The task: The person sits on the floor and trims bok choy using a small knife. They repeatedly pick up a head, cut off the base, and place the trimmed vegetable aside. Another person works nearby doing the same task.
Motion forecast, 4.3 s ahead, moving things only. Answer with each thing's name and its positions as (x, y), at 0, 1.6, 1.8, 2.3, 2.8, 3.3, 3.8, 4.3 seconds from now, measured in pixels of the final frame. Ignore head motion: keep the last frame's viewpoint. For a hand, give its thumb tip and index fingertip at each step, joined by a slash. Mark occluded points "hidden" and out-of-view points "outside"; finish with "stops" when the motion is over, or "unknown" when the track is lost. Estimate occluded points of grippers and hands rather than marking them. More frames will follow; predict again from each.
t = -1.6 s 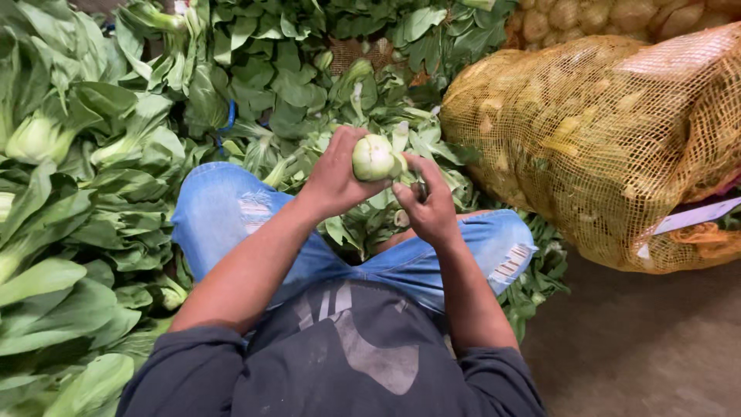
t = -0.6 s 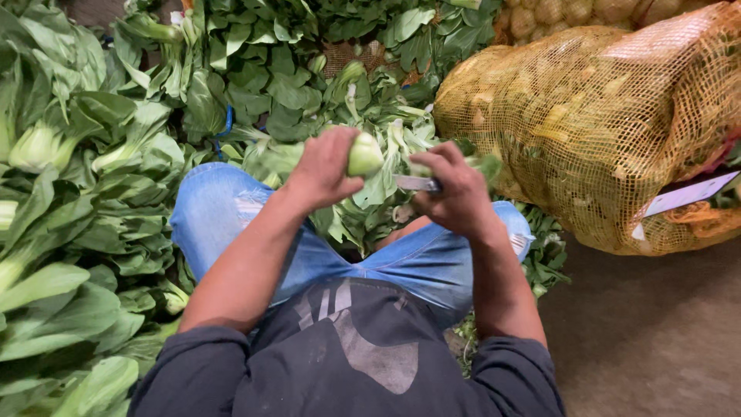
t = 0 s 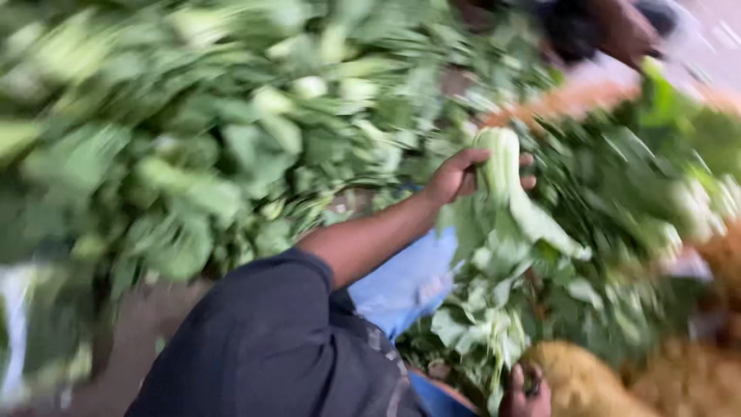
small knife: (531, 380) (508, 275) (500, 253) (545, 291) (528, 365) (514, 338) (505, 350) (524, 367)
bok choy head: hidden hidden (516, 255) (529, 272) (516, 297) (518, 308) (514, 316) (510, 319)
left hand: (486, 151)/(520, 145) (489, 110)/(484, 77) (524, 210)/(524, 180) (530, 244)/(532, 229) (541, 293)/(546, 279) (500, 325)/(538, 294) (496, 329)/(534, 312) (493, 326)/(534, 308)
right hand: (518, 361)/(534, 360) (500, 271)/(514, 262) (490, 252)/(510, 243) (534, 280)/(533, 276) (505, 348)/(511, 339) (520, 349)/(534, 331) (506, 348)/(517, 330) (503, 349)/(532, 335)

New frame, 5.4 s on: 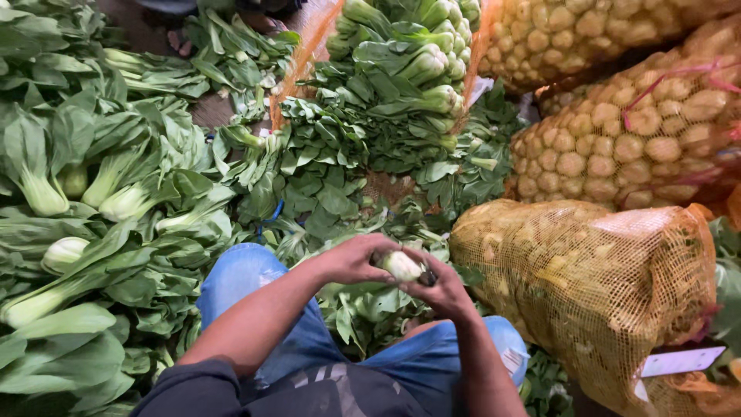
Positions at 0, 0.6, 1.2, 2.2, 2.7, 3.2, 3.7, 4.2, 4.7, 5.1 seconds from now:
small knife: (426, 276) hidden hidden (403, 247) (402, 248) (400, 246) (399, 248) (396, 251) stops
bok choy head: (396, 268) (407, 275) (397, 252) (382, 261) (383, 261) (382, 260) (379, 261) (377, 264) stops
left hand: (392, 282)/(401, 250) (381, 262)/(377, 223) (380, 229)/(373, 204) (374, 222)/(369, 201) (377, 227)/(372, 205) (377, 227)/(372, 207) (376, 229)/(372, 208) stops
right hand: (402, 286)/(404, 250) (418, 269)/(418, 242) (399, 241)/(394, 236) (383, 257)/(388, 234) (383, 257)/(388, 232) (382, 256)/(386, 234) (379, 257)/(383, 234) (376, 259)/(380, 236) stops

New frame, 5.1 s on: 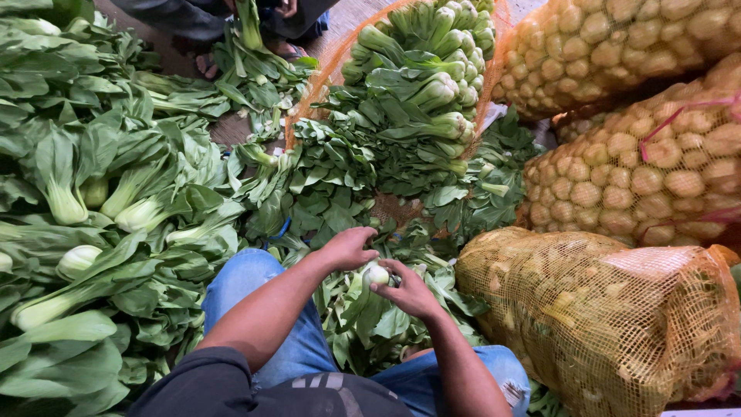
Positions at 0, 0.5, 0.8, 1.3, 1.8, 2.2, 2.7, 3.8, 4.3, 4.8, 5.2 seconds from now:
small knife: (393, 278) (392, 279) (391, 280) (392, 279) (392, 279) (390, 280) (394, 273) (418, 242) stops
bok choy head: (373, 291) (372, 292) (372, 293) (372, 293) (372, 293) (371, 294) (375, 286) (388, 260) stops
left hand: (376, 256)/(375, 233) (377, 256)/(375, 233) (377, 255)/(375, 232) (379, 253)/(378, 231) (379, 254)/(378, 232) (378, 255)/(378, 232) (380, 253)/(379, 230) (398, 266)/(397, 258) stops
right hand: (373, 288)/(379, 261) (371, 291)/(378, 263) (370, 291)/(377, 265) (372, 289)/(379, 262) (372, 289)/(378, 264) (370, 290)/(377, 265) (376, 281)/(380, 261) (401, 244)/(399, 240) (404, 243)/(401, 248) stops

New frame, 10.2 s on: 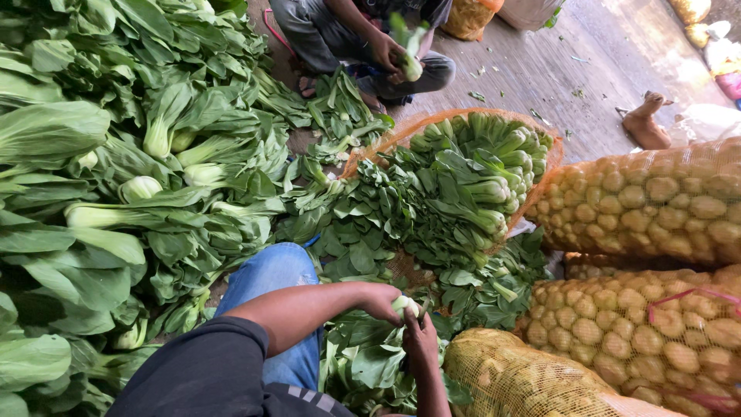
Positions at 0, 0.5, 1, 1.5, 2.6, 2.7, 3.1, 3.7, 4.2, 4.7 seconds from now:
small knife: (423, 313) (422, 312) (424, 309) (424, 309) (421, 307) (421, 308) (420, 307) (420, 307) (420, 307) (454, 338)
bok choy head: (395, 319) (394, 317) (400, 312) (401, 309) (397, 308) (396, 309) (395, 309) (395, 309) (394, 310) (407, 304)
left hand: (400, 327)/(401, 319) (400, 327)/(400, 318) (402, 323)/(398, 315) (403, 322)/(397, 313) (399, 323)/(396, 312) (400, 323)/(396, 312) (400, 324)/(396, 312) (398, 324)/(395, 314) (401, 326)/(396, 315) (409, 322)/(418, 293)
right hand: (409, 309)/(405, 307) (410, 309)/(406, 307) (413, 303)/(406, 301) (410, 299)/(412, 286) (408, 295)/(405, 290) (408, 295)/(405, 290) (408, 300)/(404, 295) (408, 296)/(404, 291) (408, 300)/(402, 299) (438, 331)/(439, 316)

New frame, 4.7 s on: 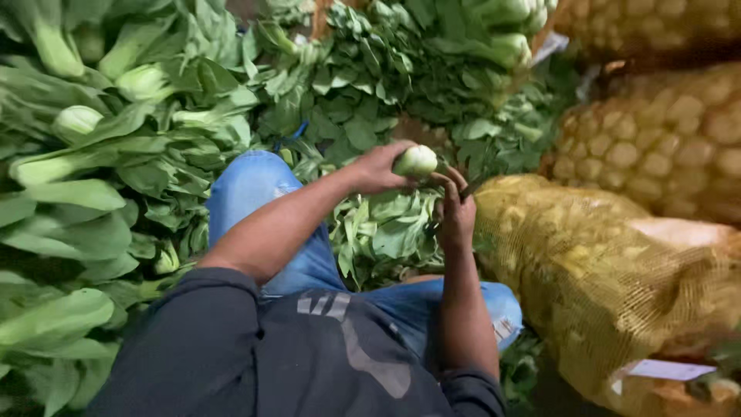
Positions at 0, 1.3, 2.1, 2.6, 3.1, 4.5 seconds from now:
small knife: (469, 191) (450, 247) (461, 224) (417, 210) (378, 196) (383, 66)
bok choy head: (412, 166) (406, 219) (403, 178) hidden hidden hidden
left hand: (417, 185)/(423, 151) (410, 243)/(410, 199) (418, 203)/(395, 154) unknown
right hand: (450, 187)/(450, 171) (442, 250)/(462, 226) (448, 223)/(451, 219) (411, 180)/(416, 177) (370, 200)/(374, 191) (390, 66)/(387, 57)

